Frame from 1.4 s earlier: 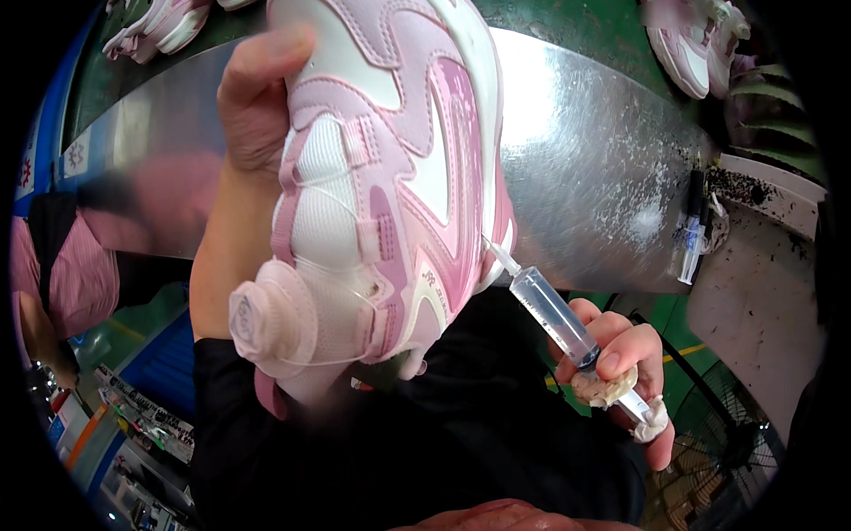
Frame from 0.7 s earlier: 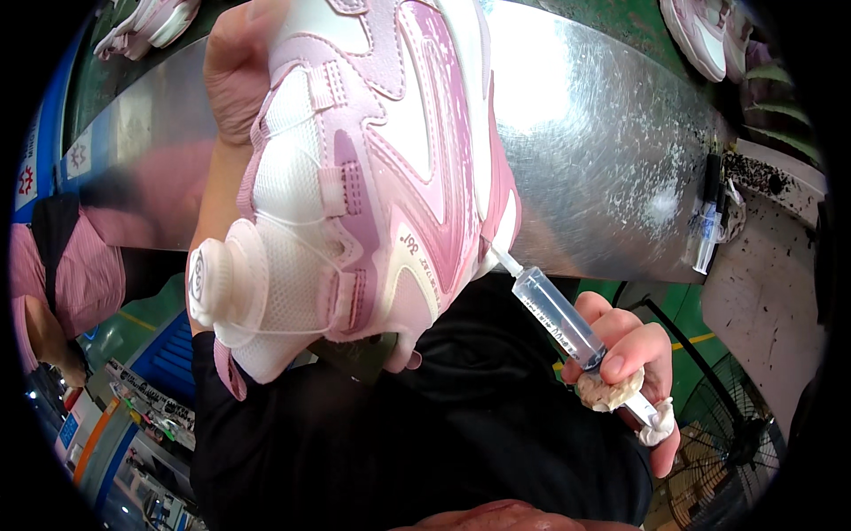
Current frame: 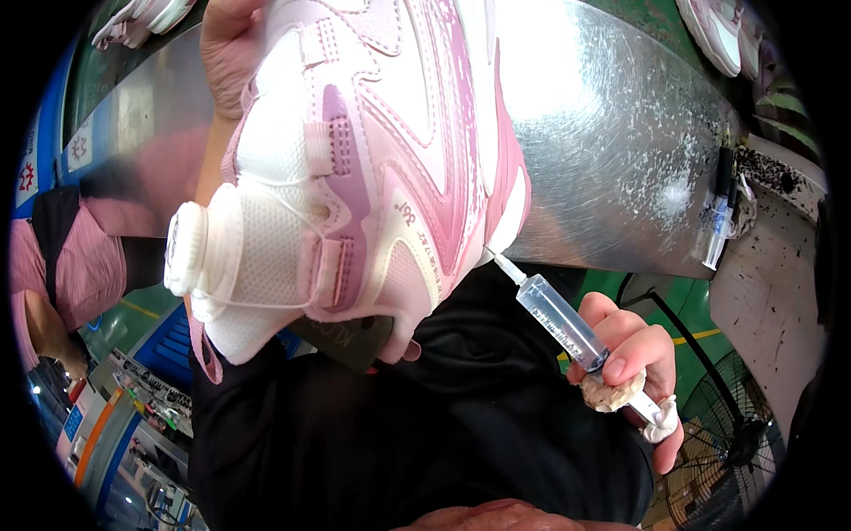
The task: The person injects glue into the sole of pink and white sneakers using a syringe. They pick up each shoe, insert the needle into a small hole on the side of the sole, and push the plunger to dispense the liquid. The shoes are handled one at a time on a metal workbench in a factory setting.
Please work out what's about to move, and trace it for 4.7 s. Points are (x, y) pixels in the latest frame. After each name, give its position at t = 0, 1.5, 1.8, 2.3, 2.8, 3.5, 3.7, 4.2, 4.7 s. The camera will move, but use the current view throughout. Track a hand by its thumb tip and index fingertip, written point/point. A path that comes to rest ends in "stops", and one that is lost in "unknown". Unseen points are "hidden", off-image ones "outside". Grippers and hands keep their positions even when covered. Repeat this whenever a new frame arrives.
clear glue syringe with padded plunger: (574, 337) (509, 280) (500, 291) (517, 359) (588, 424) (602, 431) (609, 428) (582, 382) (677, 308)
pink and white sneaker: (359, 179) (307, 187) (325, 190) (341, 199) (399, 194) (420, 191) (428, 178) (438, 118) (400, 160)
left hand: outside (235, 265)/(203, 195) (274, 316)/(286, 244) (372, 323)/(414, 261) (450, 334)/(498, 297) (504, 308)/(549, 276) (518, 294)/(563, 270) (573, 253)/(617, 229) (455, 315)/(494, 258)
right hand: (669, 472)/(608, 372) (547, 434)/(527, 311) (534, 449)/(514, 320) (579, 528)/(531, 401) outside/(583, 489) outside/(580, 486) outside/(584, 479) (491, 474)/(543, 418) (557, 404)/(668, 329)

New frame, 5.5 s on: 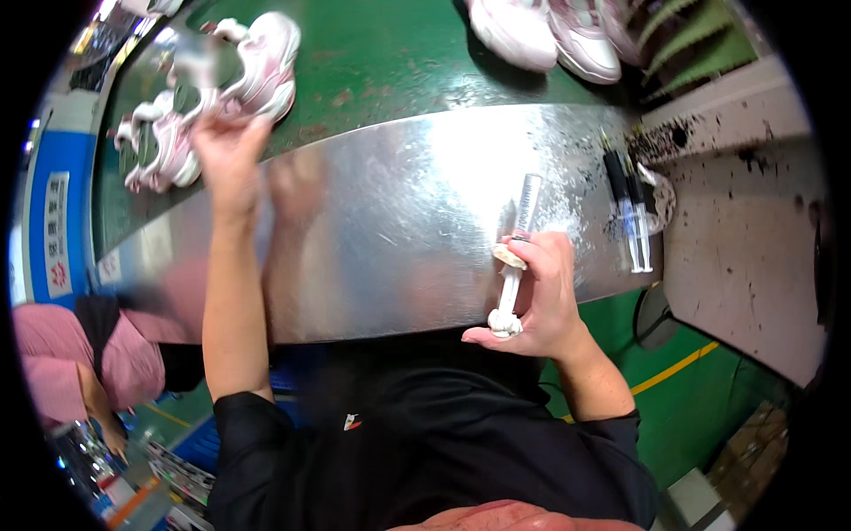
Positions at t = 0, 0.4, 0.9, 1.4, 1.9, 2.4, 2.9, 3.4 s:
clear glue syringe with padded plunger: (520, 236) (512, 237) (550, 294) (545, 317) (375, 337) (354, 309) (357, 299) (413, 318)
pink and white sneaker: (259, 69) (254, 68) (287, 253) (301, 262) (271, 304) (264, 306) (268, 298) (287, 276)
left hand: (265, 115)/(237, 99) (246, 72)/(218, 58) (252, 304)/(199, 243) (257, 202)/(267, 139) (248, 292)/(252, 187) (256, 311)/(248, 196) (250, 284)/(241, 179) (237, 244)/(256, 178)
right hand: (471, 329)/(515, 245) (465, 334)/(509, 246) (510, 404)/(550, 297) (550, 452)/(564, 308) outside/(346, 383) outside/(314, 347) outside/(356, 323) (545, 487)/(436, 346)

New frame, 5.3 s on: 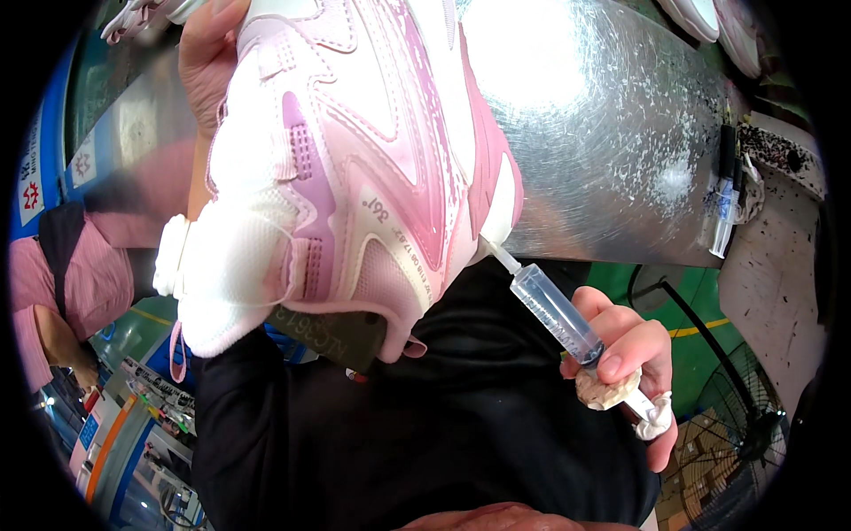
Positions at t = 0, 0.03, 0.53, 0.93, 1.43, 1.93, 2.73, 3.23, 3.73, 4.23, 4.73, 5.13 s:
clear glue syringe with padded plunger: (568, 328) (566, 326) (536, 299) (489, 269) (485, 310) (552, 404) (582, 444) (593, 441) (572, 392) (637, 412) (566, 393) (649, 351)
pink and white sneaker: (352, 179) (354, 178) (322, 184) (290, 210) (321, 206) (345, 223) (384, 240) (414, 236) (420, 199) (376, 244) (371, 242) (355, 243)
left hand: outside outside (184, 116)/(230, 93) (188, 249)/(208, 200) (331, 347)/(351, 258) (411, 341)/(459, 285) (462, 333)/(512, 306) (507, 314)/(554, 289) (550, 273)/(614, 257) (467, 316)/(518, 278) (438, 324)/(484, 282) (442, 325)/(488, 274)
right hand: (662, 470)/(602, 371) (658, 469)/(600, 371) (608, 446)/(565, 338) (547, 433)/(509, 309) (547, 483)/(500, 355) outside/(550, 466) outside/(564, 504) outside/(562, 499) (496, 459)/(534, 425) (504, 486)/(603, 474) (478, 488)/(528, 454) (567, 504)/(664, 377)

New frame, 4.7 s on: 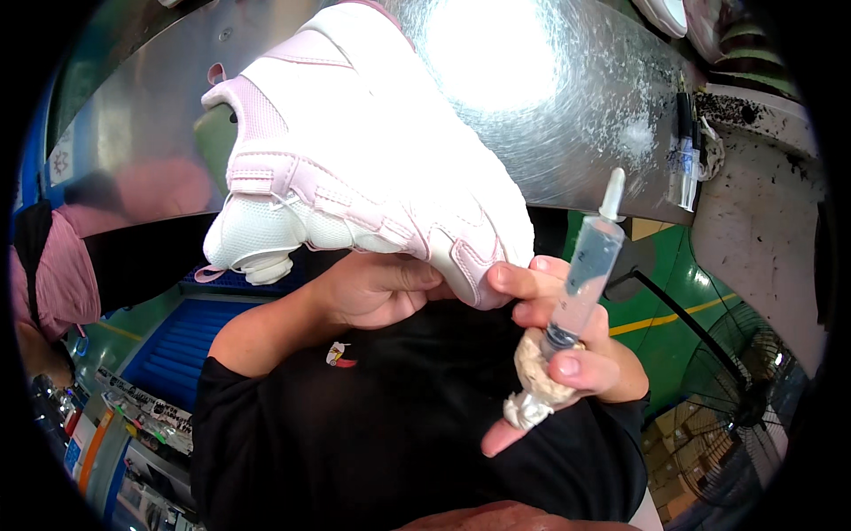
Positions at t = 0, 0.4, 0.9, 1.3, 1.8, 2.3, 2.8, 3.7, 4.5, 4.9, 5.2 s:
clear glue syringe with padded plunger: (574, 303) (644, 228) (656, 213) (653, 197) (626, 196) (612, 221) (613, 178) (630, 229) (714, 134) (672, 96) (671, 65)
pink and white sneaker: (372, 166) (359, 168) (363, 156) (391, 43) outside stops
pink and white sneaker: hidden hidden hidden hidden hidden outside outside (371, 9) (123, 47) (110, 38) (132, 20)
left hand: (431, 269)/(472, 230) (436, 268)/(475, 222) (424, 265)/(457, 208) (303, 187)/(318, 110) outside unknown
right hand: (497, 439)/(555, 363) (600, 436)/(666, 227) (628, 381)/(673, 215) (567, 291)/(648, 213) (558, 285)/(620, 207) (556, 272)/(617, 199) (570, 209)/(626, 152) (616, 300)/(634, 205) unknown

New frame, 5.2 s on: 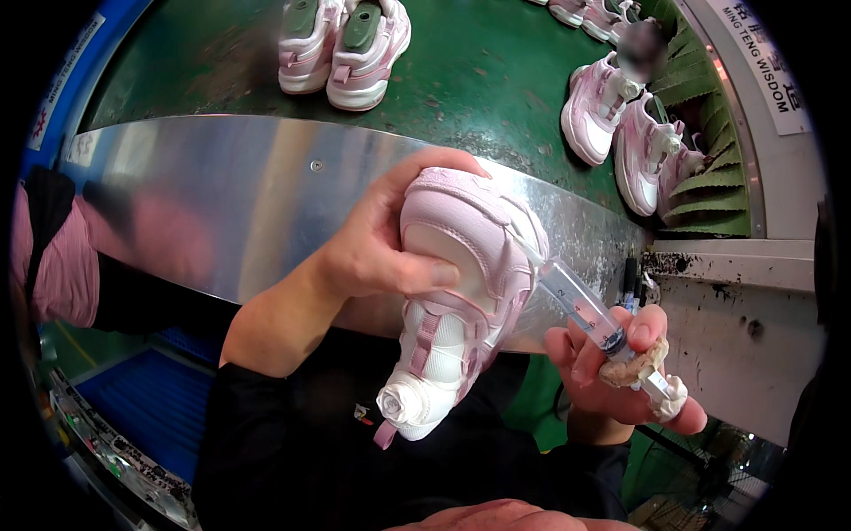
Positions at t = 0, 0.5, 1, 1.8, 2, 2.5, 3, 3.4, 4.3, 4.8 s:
clear glue syringe with padded plunger: (594, 323) (586, 314) (571, 326) (546, 362) (545, 365) (542, 375) (540, 375) (536, 372) (500, 342) (495, 356)
pink and white sneaker: (461, 292) (469, 283) (474, 267) (443, 269) (437, 269) (431, 277) (424, 277) (425, 278) (322, 262) (379, 291)
left hand: (449, 280)/(481, 172) (437, 263)/(467, 156) (417, 213)/(452, 147) (373, 158)/(405, 163) (369, 149)/(405, 150) (367, 134)/(406, 135) (369, 127)/(409, 131) (378, 122)/(420, 132) (246, 267)/(247, 245) (356, 391)/(358, 337)
right hand: (701, 428)/(647, 327) (689, 428)/(637, 328) (664, 427)/(604, 340) (639, 440)/(572, 375) (636, 440)/(571, 377) (627, 442)/(571, 385) (632, 433)/(567, 383) (623, 439)/(565, 385) (549, 445)/(514, 356) (552, 463)/(505, 372)

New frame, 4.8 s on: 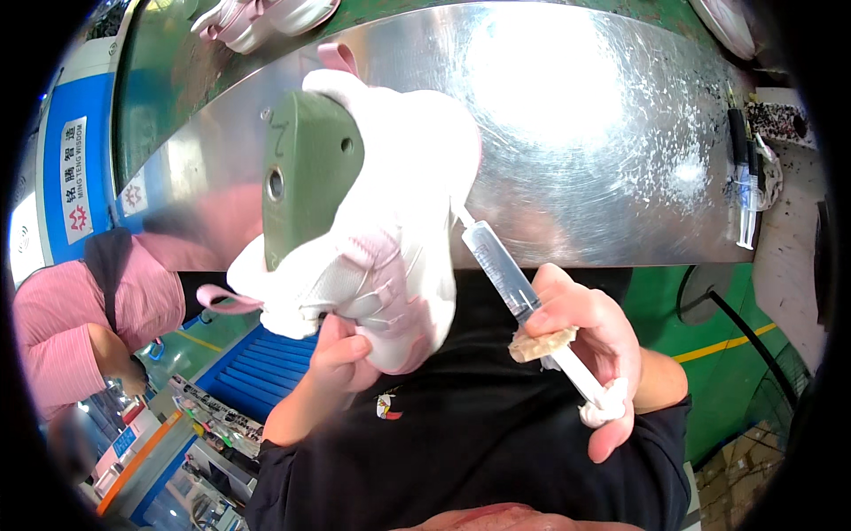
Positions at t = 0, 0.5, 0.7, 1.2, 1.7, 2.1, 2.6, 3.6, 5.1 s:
clear glue syringe with padded plunger: (515, 292) (554, 388) (575, 405) (595, 429) (607, 442) (617, 441) (608, 409) (658, 314) (654, 234)
pink and white sneaker: (362, 219) (393, 227) (407, 226) (421, 230) (426, 235) (444, 226) (449, 187) (422, 230) (374, 188)
left hand: (363, 342)/(380, 272) (437, 342)/(483, 290) (458, 339)/(500, 297) (475, 337)/(519, 308) (498, 334)/(545, 302) (523, 318)/(567, 293) (550, 280)/(608, 268) (474, 341)/(514, 311) (331, 325)/(366, 238)
right hand: (592, 471)/(525, 322) outside/(560, 437) outside/(568, 469) outside/(581, 488) outside/(590, 500) outside/(584, 498) (522, 508)/(568, 448) (651, 477)/(672, 309) (591, 329)/(648, 242)

